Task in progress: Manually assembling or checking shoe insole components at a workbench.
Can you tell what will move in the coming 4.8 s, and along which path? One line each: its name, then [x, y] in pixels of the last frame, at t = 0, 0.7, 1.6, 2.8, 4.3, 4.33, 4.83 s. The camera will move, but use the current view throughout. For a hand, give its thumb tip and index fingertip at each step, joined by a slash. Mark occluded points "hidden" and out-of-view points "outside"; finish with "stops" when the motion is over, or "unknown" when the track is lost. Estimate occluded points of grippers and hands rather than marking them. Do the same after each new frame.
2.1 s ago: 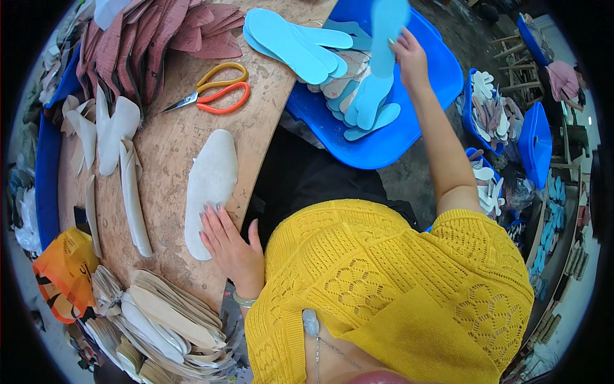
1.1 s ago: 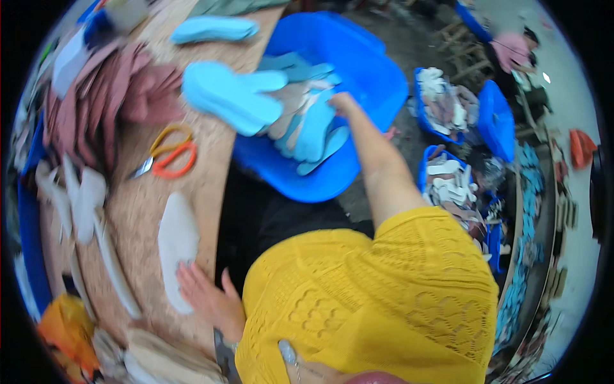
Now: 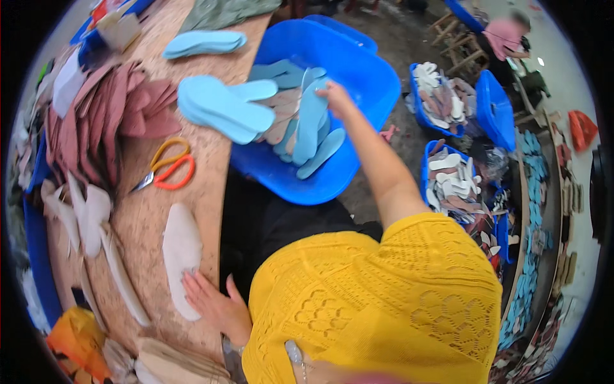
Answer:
light blue insole: hidden [242, 86] [225, 97] hidden hidden hidden hidden
light blue insole: [310, 120] [270, 99] [252, 74] [208, 118] stops
insole pad with red-printed white backing: [204, 41] [204, 41] hidden hidden [186, 258] stops
left hand: [224, 278]/[193, 271] [226, 280]/[195, 270] [227, 279]/[196, 270] [229, 279]/[196, 270] [236, 314]/[204, 312] stops
right hand: [314, 92]/[313, 87] [245, 46]/[242, 41] [244, 30]/[235, 28] [222, 20]/[216, 12] [179, 215]/[167, 211] [179, 215]/[168, 211] [181, 218]/[171, 214]

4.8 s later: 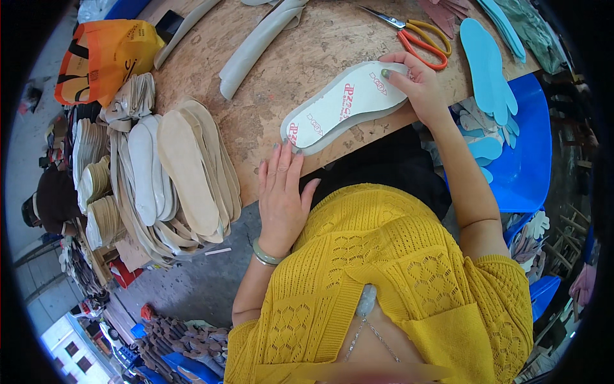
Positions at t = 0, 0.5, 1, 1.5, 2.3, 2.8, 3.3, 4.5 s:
beige insole cover with pale backing: [345, 126] [345, 126] [345, 126] [345, 126] [347, 125] [378, 118] [368, 159] [375, 121]
insole pad with red-printed white backing: [342, 102] [347, 100] [350, 97] [349, 99] [353, 116] hidden hidden hidden
left hand: [313, 182]/[300, 153] [350, 128]/[339, 93] [342, 124]/[333, 92] [340, 124]/[340, 92] [355, 144]/[349, 106] [340, 120]/[336, 109] [300, 95]/[303, 81] [350, 124]/[345, 109]
right hand: [389, 75]/[382, 63] [386, 78]/[380, 65] [381, 85]/[394, 55] [376, 88]/[388, 57] [377, 142]/[368, 109] [426, 120]/[440, 88] [391, 128]/[394, 117] [444, 137]/[437, 133]

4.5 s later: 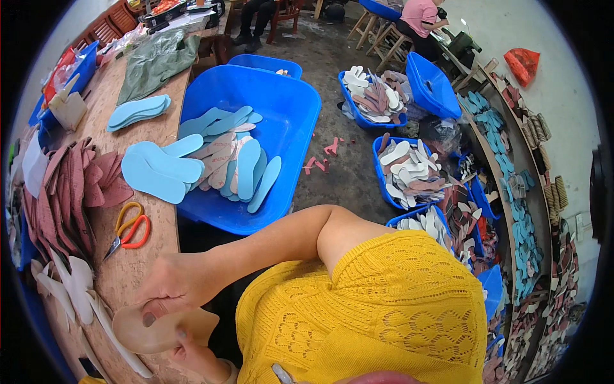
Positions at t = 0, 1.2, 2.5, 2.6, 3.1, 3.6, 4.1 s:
beige insole cover with pale backing: [161, 329] [147, 358] [141, 346] stops
left hand: [169, 335]/[166, 321] [187, 332]/[172, 320] [182, 342]/[176, 327] stops
right hand: [151, 324]/[158, 312] [173, 334]/[166, 332] stops

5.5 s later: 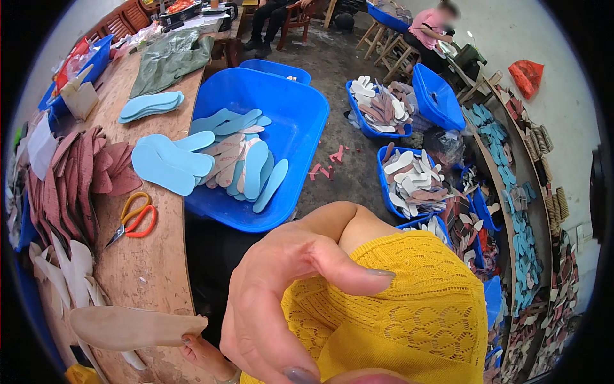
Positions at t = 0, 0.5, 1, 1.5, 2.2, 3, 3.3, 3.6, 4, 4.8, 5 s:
right hand: [390, 282]/outside [390, 277]/[280, 382] [374, 289]/[260, 383] [386, 282]/outside [390, 261]/outside [383, 253]/[293, 380] [396, 295]/outside [393, 292]/outside [374, 288]/[316, 377] [316, 312]/[241, 370] [312, 314]/[245, 372]

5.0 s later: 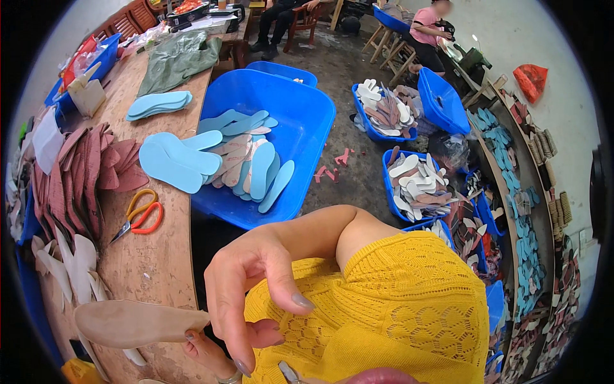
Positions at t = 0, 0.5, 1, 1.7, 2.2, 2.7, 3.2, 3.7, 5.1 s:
beige insole cover with pale backing: [140, 324] [139, 321] [140, 319] [139, 324] [144, 332] [145, 332] [148, 326] [146, 366] outside
left hand: [186, 335]/[190, 324] [188, 332]/[190, 322] [188, 331]/[190, 322] [183, 331]/[181, 317] [189, 327]/[184, 316] [193, 327]/[187, 316] [196, 326]/[199, 323] [195, 381]/[192, 373] unknown
right hand: [317, 307]/[248, 365] [307, 309]/[245, 363] [299, 314]/[241, 363] [187, 315]/[174, 300] [190, 320]/[184, 313] [189, 320]/[185, 315] [189, 313]/[183, 308] [166, 297]/[158, 297] [170, 299]/[165, 302]

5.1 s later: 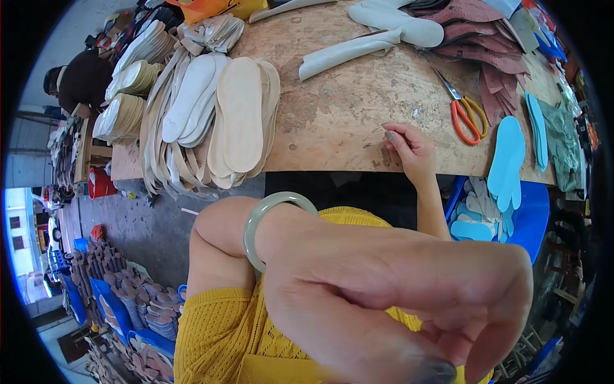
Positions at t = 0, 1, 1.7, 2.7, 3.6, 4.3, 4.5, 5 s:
curled beige insole cover: [288, 7] [288, 7] hidden outside [269, 200] [231, 220] [229, 228] [253, 172]
left hand: outside/[468, 368] [467, 331]/[499, 285] [341, 11]/outside outside [295, 177]/[299, 158] [241, 192]/[236, 178] [234, 190]/[226, 176] [269, 137]/[254, 125]
right hand: [390, 135]/[385, 128] [391, 134]/[385, 127] [380, 140]/[376, 133] [369, 125]/[363, 118] [306, 168]/[290, 128] [251, 156]/[239, 147] [258, 161]/[246, 159] [315, 76]/[322, 64]

